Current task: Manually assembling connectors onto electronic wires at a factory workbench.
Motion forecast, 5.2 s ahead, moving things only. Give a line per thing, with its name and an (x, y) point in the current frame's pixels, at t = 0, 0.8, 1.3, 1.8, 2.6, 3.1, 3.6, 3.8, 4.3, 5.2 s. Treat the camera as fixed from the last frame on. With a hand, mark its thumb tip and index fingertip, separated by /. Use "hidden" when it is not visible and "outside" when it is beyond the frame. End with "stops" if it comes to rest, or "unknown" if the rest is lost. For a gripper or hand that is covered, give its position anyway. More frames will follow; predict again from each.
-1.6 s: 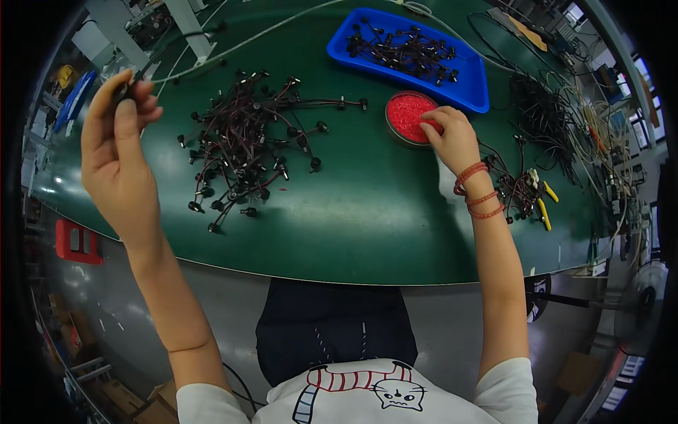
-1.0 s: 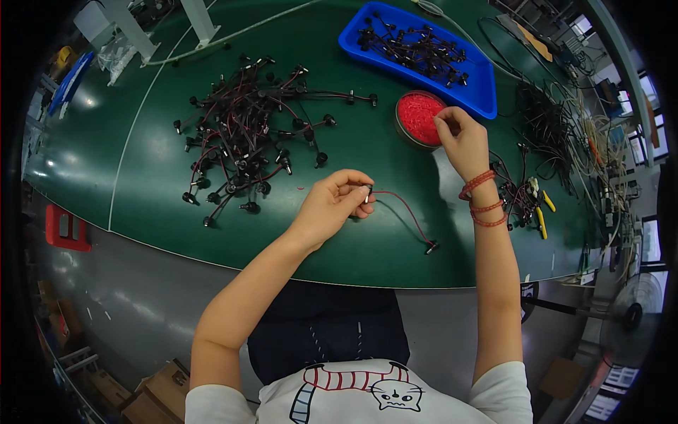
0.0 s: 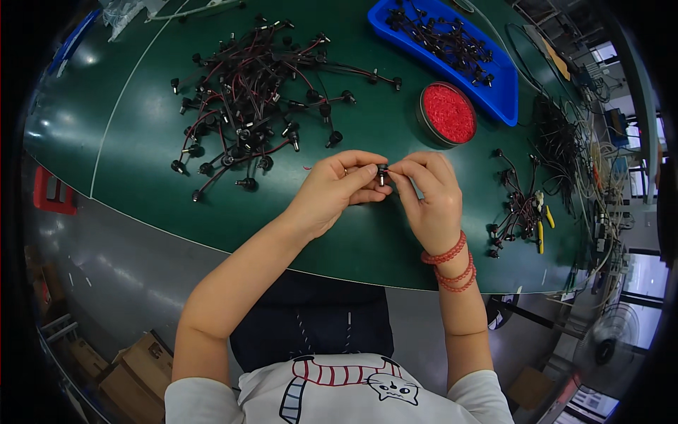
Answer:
red-black cable with two plugs: (385, 172) (384, 175) (389, 175) (388, 174) (387, 173) (400, 169) (394, 170) (393, 171) (393, 169) (399, 167)
right hand: (398, 173)/(399, 169) (399, 180)/(397, 170) (400, 196)/(390, 177) (447, 122)/(449, 117) (456, 205)/(458, 202) (451, 213)/(453, 212) (451, 211)/(455, 209) (450, 211)/(452, 208) (451, 207)/(454, 204) (459, 216)/(456, 202)

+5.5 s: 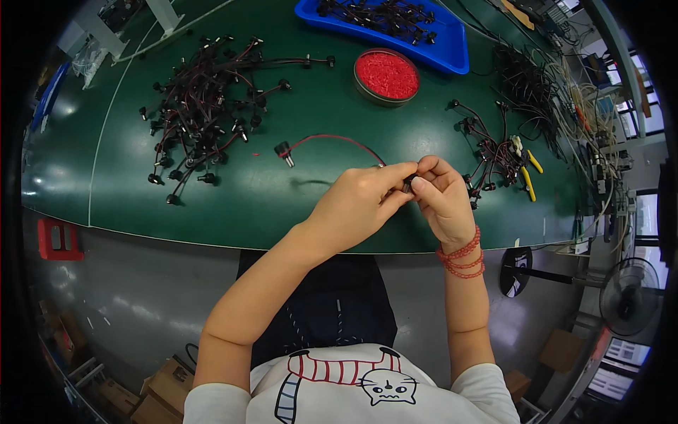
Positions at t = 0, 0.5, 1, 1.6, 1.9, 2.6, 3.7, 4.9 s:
red-black cable with two plugs: (347, 140) (394, 160) (499, 168) hidden hidden hidden hidden hidden
red-black cable with two plugs: hidden hidden hidden (136, 8) (369, 157) (369, 150) (363, 150) (323, 206)
left hand: (403, 193)/(415, 166) (412, 223)/(426, 200) (261, 124)/(260, 111) (95, 52)/(106, 32) (319, 151)/(325, 141) (322, 157)/(334, 150) (319, 154)/(336, 147) (269, 219)/(277, 207)
right hand: (415, 181)/(414, 168) (461, 174)/(457, 158) (516, 163)/(514, 159) (392, 86)/(396, 84) (391, 82)/(396, 82) (381, 117)/(377, 114) (337, 160)/(339, 153) (328, 143)/(321, 130)

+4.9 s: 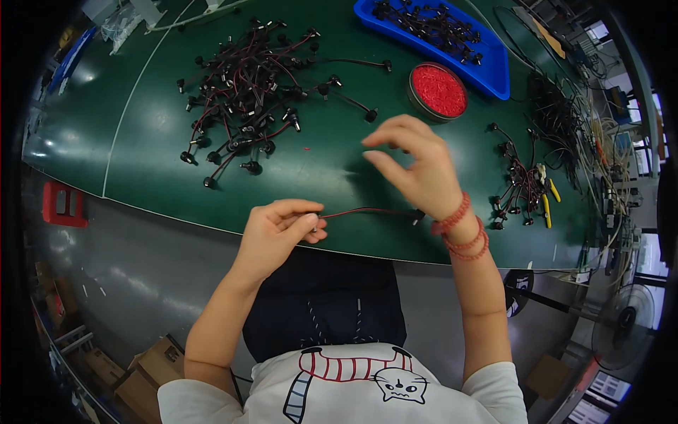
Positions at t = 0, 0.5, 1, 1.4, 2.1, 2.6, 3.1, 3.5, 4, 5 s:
red-black cable with two plugs: (368, 210) (318, 188) (321, 183) (314, 164) stops
tiny red ring: (307, 148) (304, 148) (409, 161) (408, 175) (377, 169) (378, 169) (381, 174) (379, 175) (376, 175) (395, 187)
left hand: (312, 216)/(320, 205) (267, 184)/(267, 168) (366, 213)/(368, 194) (372, 187)/(373, 181) (373, 172)/(386, 164) (374, 169)/(388, 164) (376, 171)/(387, 165) (373, 170)/(385, 165) (373, 169)/(385, 165) (387, 204)/(398, 172)
right hand: (386, 150)/(382, 136) (314, 147)/(316, 140) (414, 165)/(413, 163) (413, 178)/(410, 174) (386, 177)/(388, 171) (388, 177)/(388, 172) (388, 180)/(386, 176) (389, 176)/(391, 172) (386, 176)/(390, 174) (401, 183)/(403, 163)

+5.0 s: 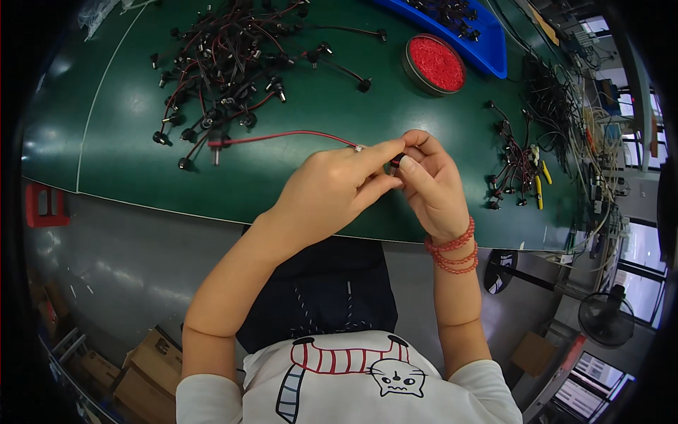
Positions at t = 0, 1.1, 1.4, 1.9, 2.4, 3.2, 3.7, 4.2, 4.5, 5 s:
red-black cable with two plugs: (307, 132) (345, 170) (339, 153) (354, 154) (359, 152) (362, 150) (359, 147) (429, 156) (515, 178) hidden
tiny red ring: (396, 163) (419, 191) (426, 200) (427, 211) hidden hidden hidden hidden hidden hidden
left hand: (386, 181)/(398, 146) (409, 211)/(430, 183) (412, 215)/(433, 181) (420, 225)/(439, 194) (416, 224)/(434, 197) (420, 223)/(438, 196) (411, 223)/(432, 196) (408, 254)/(442, 222) (344, 228)/(358, 206) (215, 129)/(210, 116)
right hand: (401, 158)/(402, 137) (426, 201)/(428, 166) (445, 204)/(432, 169) (444, 206)/(434, 181) (435, 207)/(431, 175) (444, 208)/(437, 176) (437, 215)/(431, 176) (484, 184)/(485, 169) (538, 186)/(537, 182) (473, 88)/(476, 84)

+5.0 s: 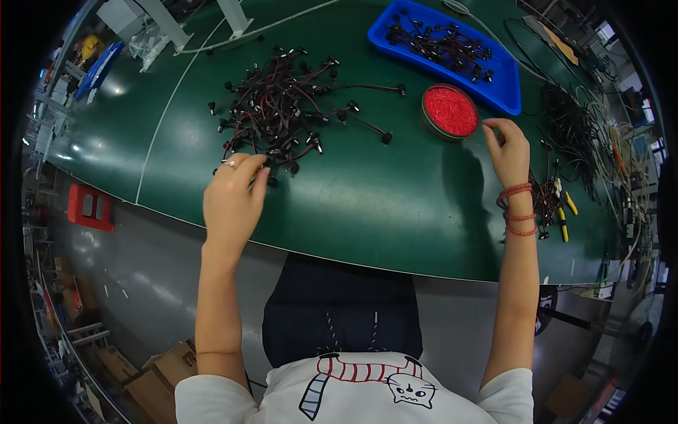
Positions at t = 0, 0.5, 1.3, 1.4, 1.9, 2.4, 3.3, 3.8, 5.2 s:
red-black cable with two plugs: (265, 159) (257, 179) (242, 189) (214, 182) (401, 140) (431, 184) (435, 198) (437, 200) (428, 198)
left hand: (264, 172)/(261, 161) (242, 197)/(233, 189) (231, 211)/(227, 202) (204, 207)/(196, 198) (348, 173)/(344, 157) (396, 197)/(395, 186) (399, 195)/(407, 191) (399, 194)/(405, 193) (392, 184)/(402, 181)
right hand: (487, 129)/(490, 124) (463, 116)/(467, 113) (461, 111)/(460, 110) (462, 113)/(459, 112) (472, 134)/(465, 128) (446, 193)/(442, 188) (412, 193)/(412, 186) (415, 195)/(419, 190) (416, 204)/(402, 195)

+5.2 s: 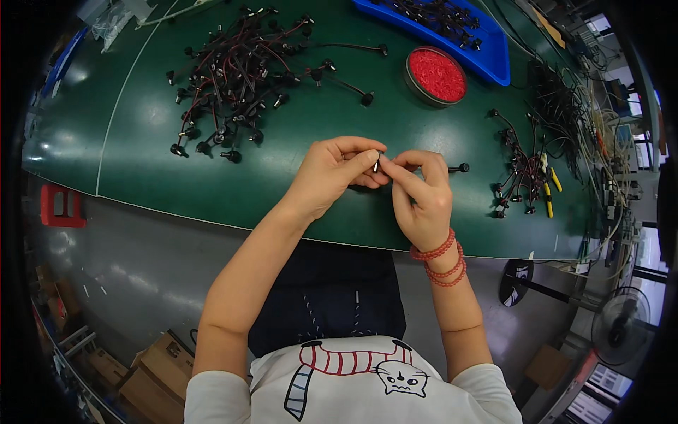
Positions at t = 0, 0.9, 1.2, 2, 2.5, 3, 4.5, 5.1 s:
red-black cable with two plugs: (415, 167) (372, 145) (370, 133) (340, 132) (334, 124) hidden (336, 124) (336, 126)
left hand: (374, 152)/(386, 148) (318, 134)/(325, 128) (337, 138)/(342, 110) (389, 167)/(401, 156) (383, 154)/(394, 147) unknown
right hand: (401, 174)/(387, 164) (421, 139)/(423, 116) (411, 149)/(414, 132) (441, 86)/(444, 84) (441, 83)/(445, 83) (414, 131)/(410, 133) (397, 153)/(400, 148) (402, 154)/(403, 143)

